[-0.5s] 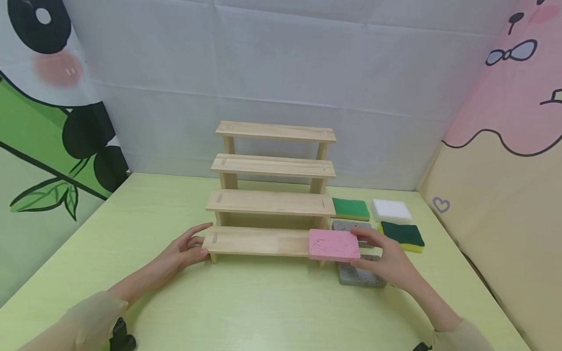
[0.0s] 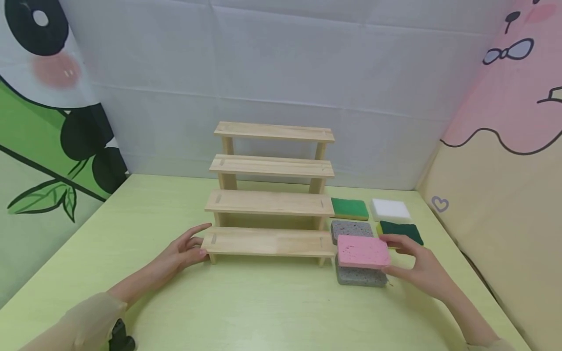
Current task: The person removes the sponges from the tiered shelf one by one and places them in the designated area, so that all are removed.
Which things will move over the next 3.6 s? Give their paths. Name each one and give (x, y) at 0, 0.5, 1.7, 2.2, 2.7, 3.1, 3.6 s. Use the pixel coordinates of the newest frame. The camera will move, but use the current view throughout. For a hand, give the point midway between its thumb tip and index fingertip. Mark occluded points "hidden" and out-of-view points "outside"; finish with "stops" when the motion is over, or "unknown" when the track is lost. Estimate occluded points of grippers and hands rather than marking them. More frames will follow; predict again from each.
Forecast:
pink sponge: (363, 252) (389, 252) (414, 267) (414, 271) stops
right hand: (371, 251) (396, 251) (420, 264) (419, 270) stops

